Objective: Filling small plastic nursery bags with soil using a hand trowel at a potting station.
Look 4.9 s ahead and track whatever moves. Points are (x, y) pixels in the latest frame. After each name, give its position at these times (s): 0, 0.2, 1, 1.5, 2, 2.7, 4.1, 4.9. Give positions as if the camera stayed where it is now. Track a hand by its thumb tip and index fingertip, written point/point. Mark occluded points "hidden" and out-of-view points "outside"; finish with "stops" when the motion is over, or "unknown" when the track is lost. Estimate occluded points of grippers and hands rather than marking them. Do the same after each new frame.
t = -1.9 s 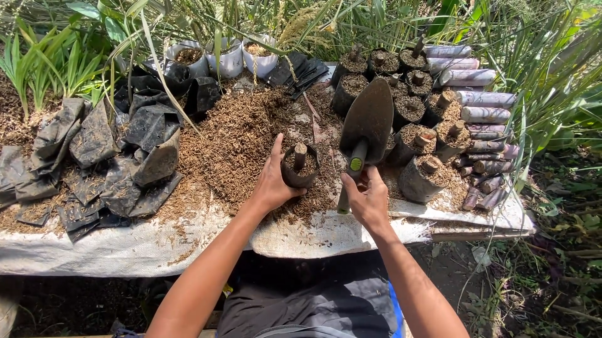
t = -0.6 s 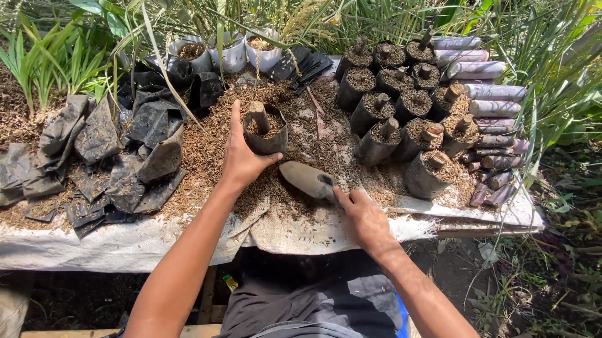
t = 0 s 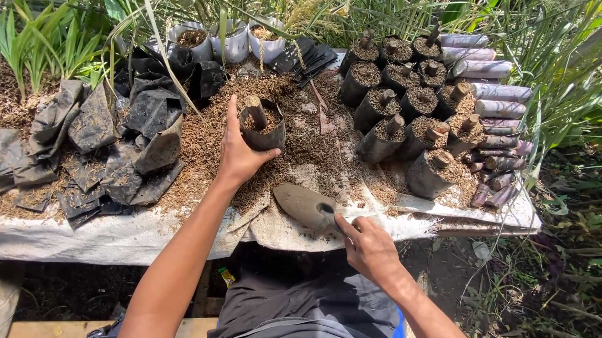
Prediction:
black nursery bag with cutting: (262, 126) (260, 126) (261, 129) (264, 131) (263, 134) (261, 132) (251, 138) (261, 152)
hand trowel with green-marked handle: (325, 215) (318, 191) (362, 194) (340, 191) (350, 170) (338, 162) (310, 159) (335, 149)
left hand: (280, 153)/(232, 93) (278, 154)/(228, 92) (282, 157)/(232, 99) (283, 158)/(235, 100) (280, 161)/(234, 103) (278, 159)/(231, 98) (271, 167)/(221, 109) (279, 177)/(234, 123)
right hand: (346, 238)/(336, 220) (335, 216)/(328, 196) (376, 230)/(373, 203) (365, 236)/(352, 201) (366, 209)/(356, 176) (354, 200)/(349, 170) (326, 170)/(321, 164) (348, 156)/(351, 151)

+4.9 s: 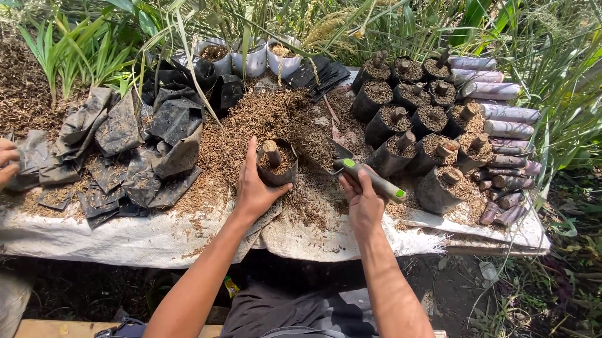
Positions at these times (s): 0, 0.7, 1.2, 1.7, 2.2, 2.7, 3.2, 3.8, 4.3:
black nursery bag with cutting: (277, 163) (315, 173) (316, 175) stops
hand trowel with green-marked handle: (347, 163) (394, 152) (386, 142) (381, 137) (369, 132) (361, 134) (364, 130) (384, 133) (389, 140)
left hand: (293, 188)/(253, 134) (319, 198)/(295, 147) (317, 200)/(297, 150) stops
right hand: (360, 170)/(363, 166) (409, 150)/(407, 141) (391, 135)/(394, 130) (386, 129)/(387, 122) (376, 131)/(376, 111) (369, 138)/(362, 120) (378, 144)/(361, 121) (391, 134)/(389, 113) (401, 140)/(404, 119)

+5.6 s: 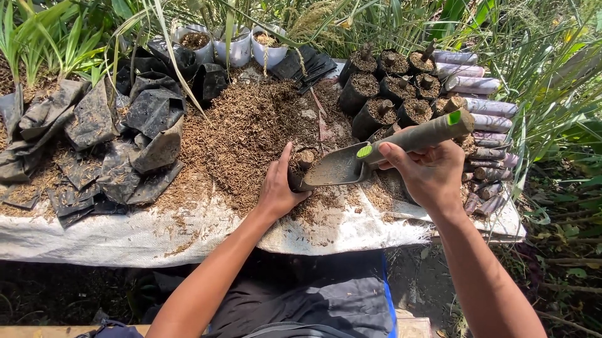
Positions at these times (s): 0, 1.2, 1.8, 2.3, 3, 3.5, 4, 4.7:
black nursery bag with cutting: (301, 170) (301, 171) (303, 170) (301, 172) (302, 172) (302, 171) (296, 156) (289, 145)
hand trowel with green-marked handle: (372, 153) (386, 171) (390, 168) (387, 168) (396, 181) (395, 186) (382, 208) (324, 198)
left hand: (305, 192)/(287, 142) (304, 192)/(285, 144) (306, 195)/(289, 147) (307, 194)/(298, 155) (308, 196)/(296, 153) (308, 195)/(294, 159) (303, 178)/(280, 134) (299, 171)/(267, 121)
right hand: (386, 144)/(395, 134) (398, 164)/(407, 162) (403, 164)/(410, 165) (402, 163)/(409, 166) (420, 177)/(430, 176) (419, 188)/(428, 188) (405, 203)/(408, 206) (340, 202)/(345, 203)

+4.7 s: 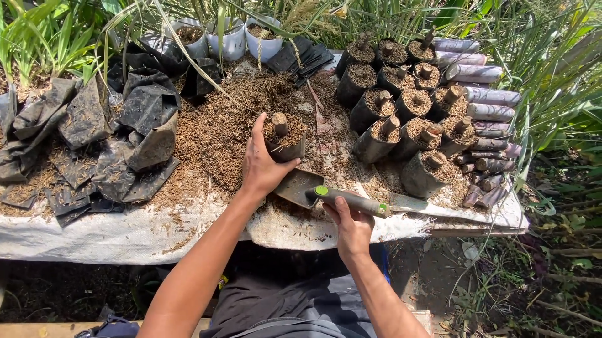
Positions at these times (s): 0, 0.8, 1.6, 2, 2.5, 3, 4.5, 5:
black nursery bag with cutting: (284, 138) (272, 138) (272, 139) (293, 153) (296, 157) stops
hand trowel with green-marked handle: (322, 192) (319, 171) (386, 180) (385, 138) (358, 132) (364, 146) (332, 175) (327, 179)
left hand: (295, 165)/(261, 114) (286, 161)/(247, 110) (284, 164)/(247, 116) (302, 176)/(273, 131) (302, 176)/(278, 134) stops
right hand: (337, 195)/(343, 196) (333, 181)/(341, 173) (410, 186)/(411, 185) (407, 130)/(415, 131) (375, 117)/(385, 116) (379, 129)/(385, 133) (346, 196)/(339, 180) (342, 200)/(331, 180)

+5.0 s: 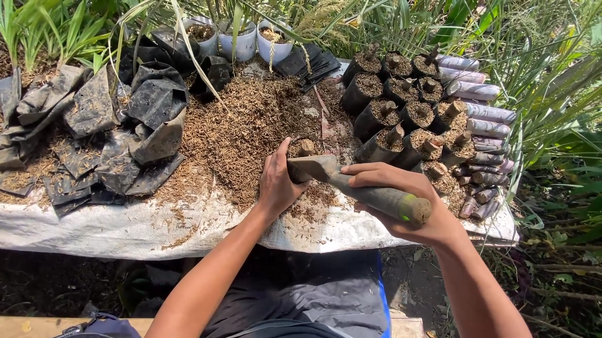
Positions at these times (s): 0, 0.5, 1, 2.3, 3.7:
hand trowel with green-marked handle: (342, 182) (372, 188) (389, 200) (390, 131) (356, 144)
left hand: (307, 179)/(288, 137) (308, 181)/(287, 137) (313, 180)/(291, 149) stops
right hand: (355, 203)/(347, 184) (380, 214)/(383, 192) (405, 216)/(413, 195) (352, 175)/(362, 150) (316, 155)/(326, 148)

